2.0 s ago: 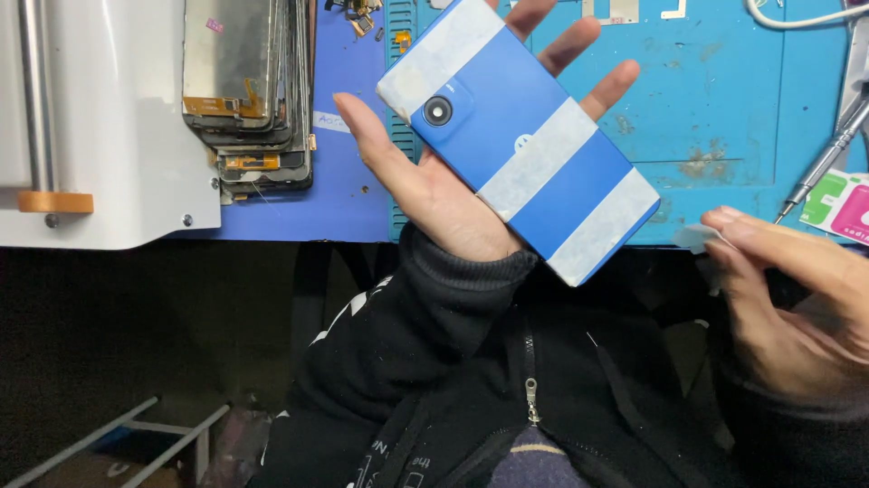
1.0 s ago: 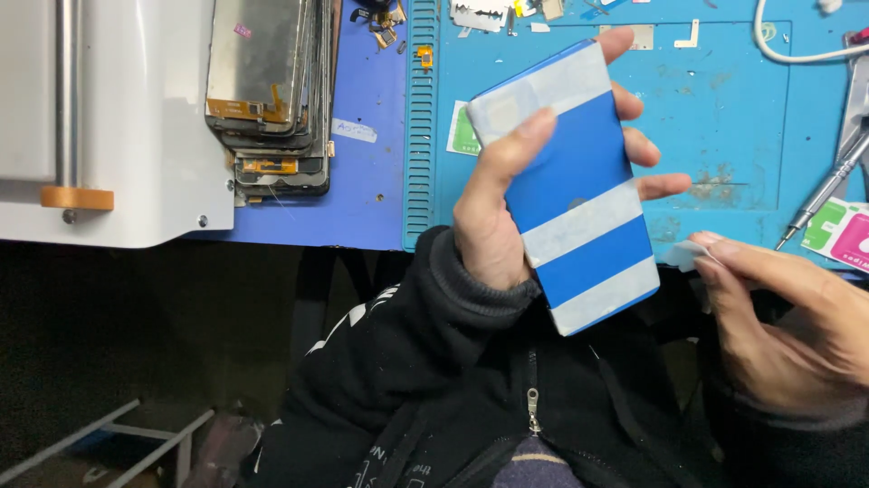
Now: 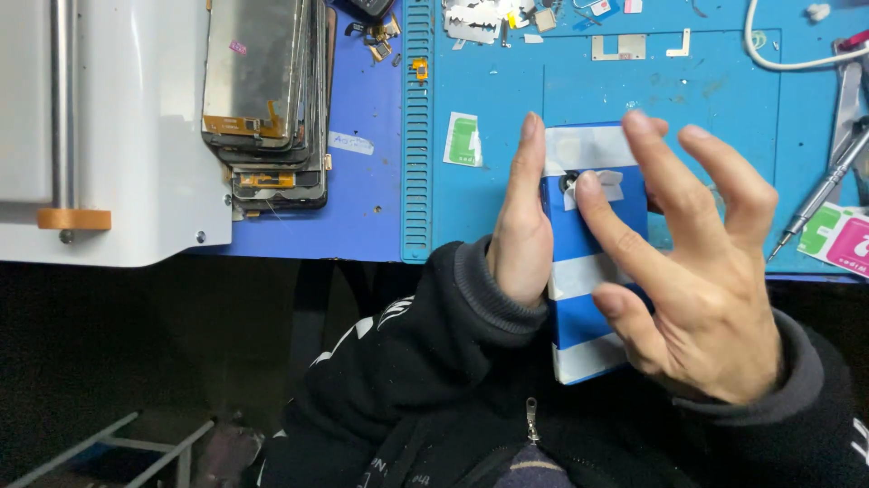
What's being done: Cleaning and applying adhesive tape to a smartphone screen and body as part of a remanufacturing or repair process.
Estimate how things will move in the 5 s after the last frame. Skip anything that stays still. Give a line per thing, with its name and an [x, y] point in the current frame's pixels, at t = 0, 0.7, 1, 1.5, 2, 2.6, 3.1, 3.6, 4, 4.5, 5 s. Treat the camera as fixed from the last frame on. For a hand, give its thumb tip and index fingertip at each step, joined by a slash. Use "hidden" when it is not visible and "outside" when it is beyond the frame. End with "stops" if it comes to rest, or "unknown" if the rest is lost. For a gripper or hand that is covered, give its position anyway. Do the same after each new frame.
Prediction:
blue smartphone with tape strips: [597, 252] [597, 251] [609, 246] [611, 253] [607, 235] [603, 243] [607, 245] [610, 244] [610, 257] [617, 274] [607, 275]
small white cleaning wipe: [595, 188] [612, 172] [628, 170] [600, 169] [606, 187] [586, 184] [595, 180] [671, 188] [779, 175] [686, 144] [716, 155]
left hand: [526, 126]/[613, 129] [530, 112]/[657, 109] [542, 110]/[661, 145] [553, 104]/[673, 110] [530, 110]/[628, 152] [519, 104]/[637, 113] [520, 99]/[650, 126] [620, 180]/[662, 131] [628, 177]/[703, 159] [573, 122]/[695, 215] [567, 120]/[675, 219]
right hand: [584, 281]/[580, 195] [576, 276]/[584, 180] [604, 264]/[618, 173] [596, 254]/[609, 168] [606, 239]/[601, 185] [589, 254]/[580, 184] [599, 218]/[598, 172] [693, 211]/[691, 170] [791, 190]/[813, 167] [699, 190]/[701, 143] [735, 193]/[737, 145]

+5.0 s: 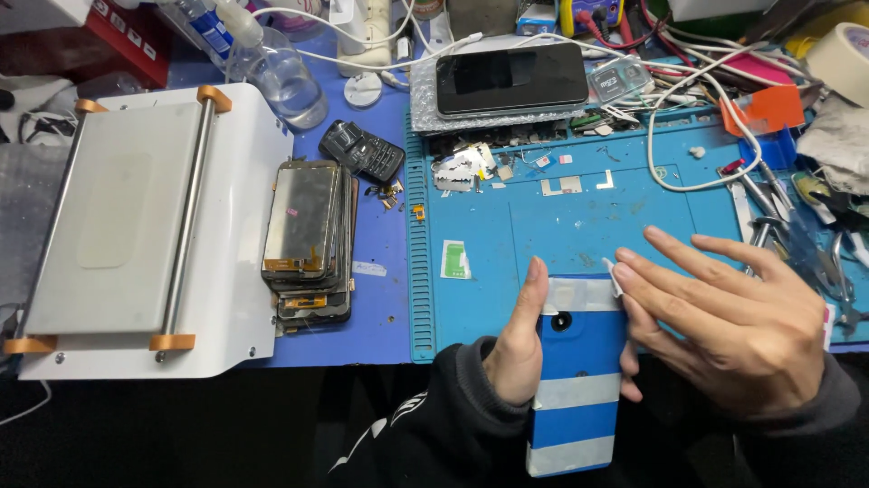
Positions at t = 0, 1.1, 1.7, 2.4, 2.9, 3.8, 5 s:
small white cleaning wipe: [612, 277] [559, 286] [616, 276] [602, 281] [562, 290] [632, 273] [642, 296]
left hand: [521, 261]/[617, 323] [536, 258]/[635, 292] [516, 262]/[618, 322] [534, 261]/[623, 333] [538, 270]/[625, 338] [517, 261]/[630, 303] [550, 272]/[629, 355]
right hand: [636, 299]/[619, 269] [577, 301]/[564, 272] [629, 298]/[623, 264] [633, 310]/[618, 272] [581, 304]/[574, 274] [658, 287]/[651, 264] [671, 314]/[659, 286]

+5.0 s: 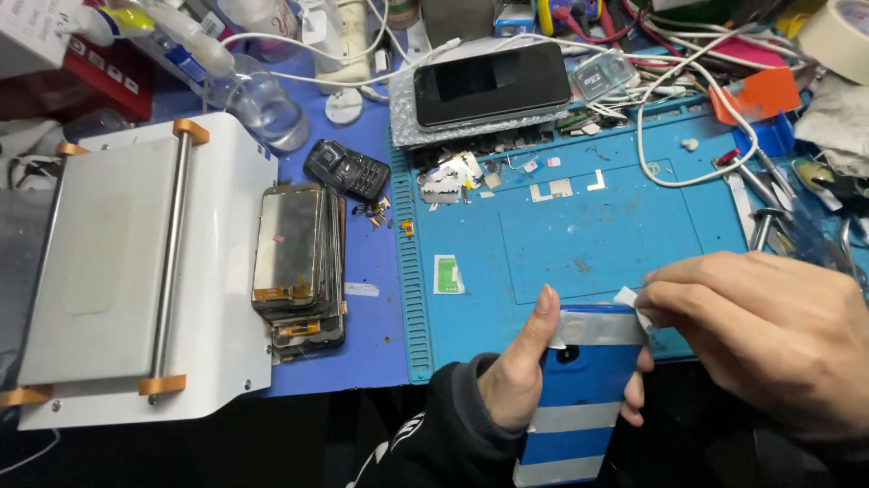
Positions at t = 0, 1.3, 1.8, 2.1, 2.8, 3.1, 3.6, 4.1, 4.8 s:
small white cleaning wipe: [634, 305] [624, 300] [577, 298] [571, 300] [567, 301] [620, 298] [570, 302] [629, 298] [643, 299]
left hand: [537, 282]/[625, 365] [534, 278]/[627, 358] [542, 273]/[632, 347] [543, 277]/[631, 354] [541, 277]/[633, 351] [537, 274]/[632, 360] [545, 278]/[628, 362] [539, 270]/[629, 359] [542, 271]/[640, 347]
right hand: [666, 322]/[651, 295] [658, 315]/[642, 286] [611, 311]/[592, 286] [604, 312]/[589, 288] [601, 308]/[583, 285] [648, 312]/[638, 286] [601, 305]/[587, 284] [652, 303]/[651, 287] [667, 307]/[664, 292]

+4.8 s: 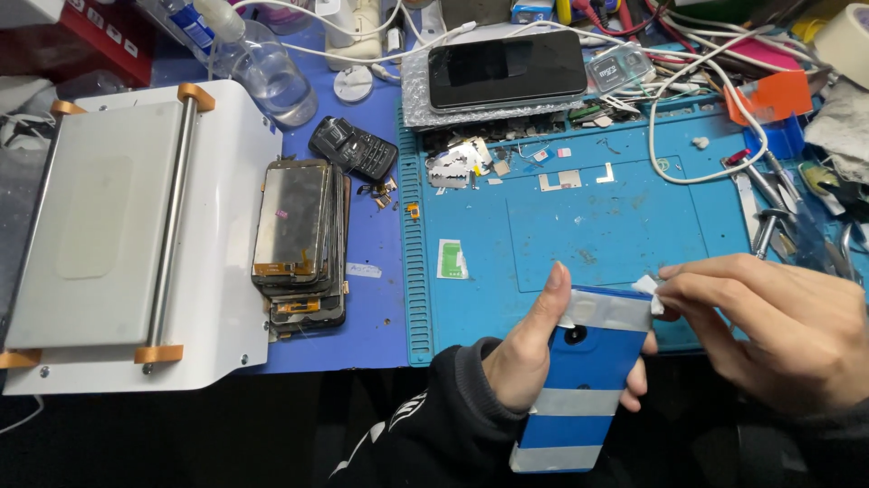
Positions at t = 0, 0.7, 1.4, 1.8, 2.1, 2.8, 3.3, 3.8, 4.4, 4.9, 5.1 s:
blue smartphone with tape strips: [584, 380] [582, 381] [571, 373] [582, 385] [579, 381] [571, 384] [571, 388] [570, 391] [575, 392] [571, 388] [572, 381]
small white cleaning wipe: [650, 291] [647, 292] [622, 286] [574, 300] [621, 298] [572, 302] [599, 300] [608, 305] [647, 315] [569, 309] [611, 298]
left hand: [550, 261]/[643, 340] [547, 262]/[645, 319] [531, 261]/[634, 334] [548, 277]/[638, 355] [542, 277]/[636, 347] [543, 279]/[631, 359] [539, 276]/[633, 353] [543, 276]/[633, 356] [543, 279]/[643, 337] [541, 278]/[632, 355] [531, 271]/[631, 354]
right hand: [674, 300]/[672, 285] [666, 303]/[666, 284] [640, 290]/[639, 276] [592, 294]/[589, 279] [637, 298]/[633, 285] [593, 302]/[587, 279] [622, 314]/[619, 284] [632, 312]/[627, 294] [668, 320]/[669, 305] [585, 301]/[581, 280] [637, 302]/[636, 286]

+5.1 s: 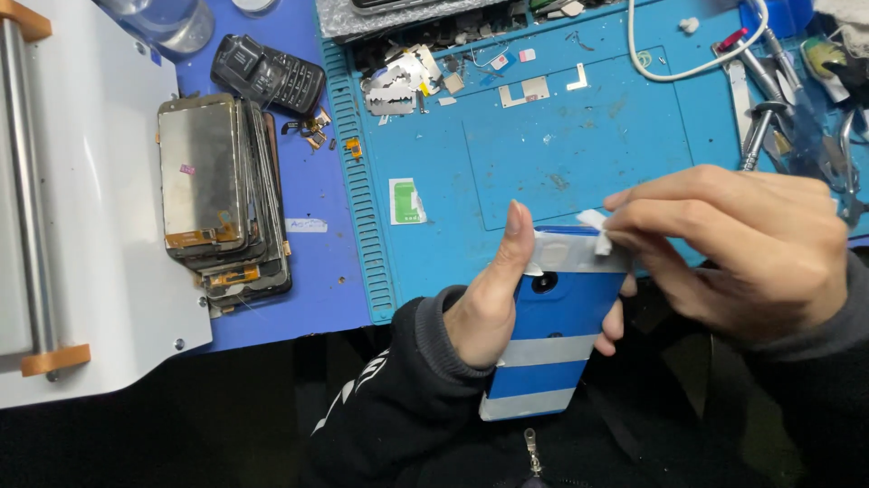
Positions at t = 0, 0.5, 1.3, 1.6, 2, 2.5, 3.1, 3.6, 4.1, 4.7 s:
blue smartphone with tape strips: [553, 325] [550, 321] [552, 312] [552, 318] [566, 348] [555, 343] [582, 298] [508, 312] [564, 310] [582, 357]
small white cleaning wipe: [597, 229] [657, 228] [642, 238] [607, 262] [567, 290] [662, 268] [852, 428] hidden hidden hidden
left hand: [502, 204]/[617, 288] [468, 187]/[622, 237] [460, 189]/[599, 209] [470, 187]/[604, 214] [470, 206]/[615, 231] [463, 203]/[608, 229] [506, 178]/[640, 212] [447, 213]/[565, 218] [507, 236]/[578, 243] [508, 315]/[628, 345]
right hand: [626, 231]/[628, 212] [678, 227]/[683, 209] [654, 229]/[669, 218] [625, 261]/[636, 246] [592, 295]/[581, 280] [688, 264]/[655, 243] outside [837, 374]/[846, 365] outside [658, 336]/[629, 305]

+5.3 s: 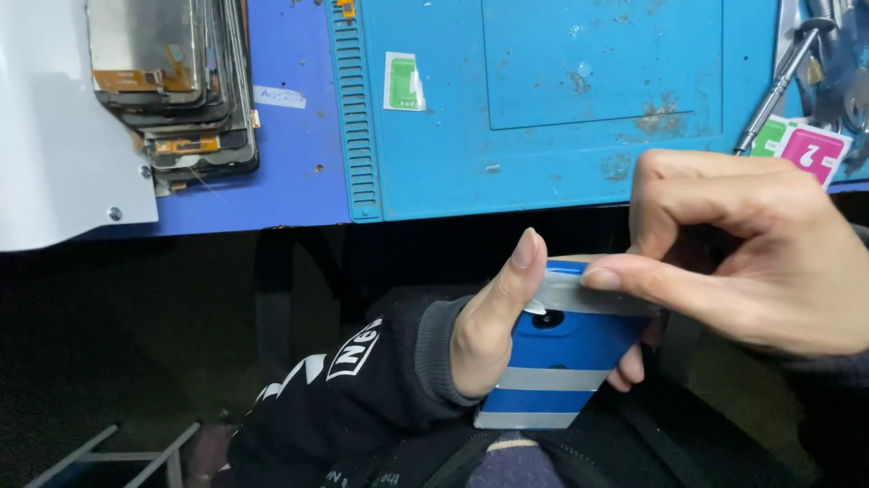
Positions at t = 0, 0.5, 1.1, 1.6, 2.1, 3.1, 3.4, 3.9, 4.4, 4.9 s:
blue smartphone with tape strips: [570, 346] [562, 340] [557, 330] [548, 286] [550, 266] [587, 298] [579, 295] [576, 296] [556, 264] [573, 269]
left hand: [517, 227]/[635, 317] [513, 220]/[625, 303] [486, 189]/[620, 268] [451, 143]/[621, 192] [423, 129]/[578, 122] [503, 168]/[623, 163] [492, 155]/[605, 168] [486, 150]/[594, 163] [421, 127]/[589, 116] [434, 153]/[606, 148]
right hand: [605, 277]/[657, 273] [636, 268]/[654, 275] [653, 235]/[636, 214] [691, 143]/[660, 178] [678, 176]/[682, 167] [621, 138]/[580, 163] [609, 161]/[575, 172] [593, 229]/[567, 168] [707, 186]/[690, 184] [630, 181]/[618, 222]

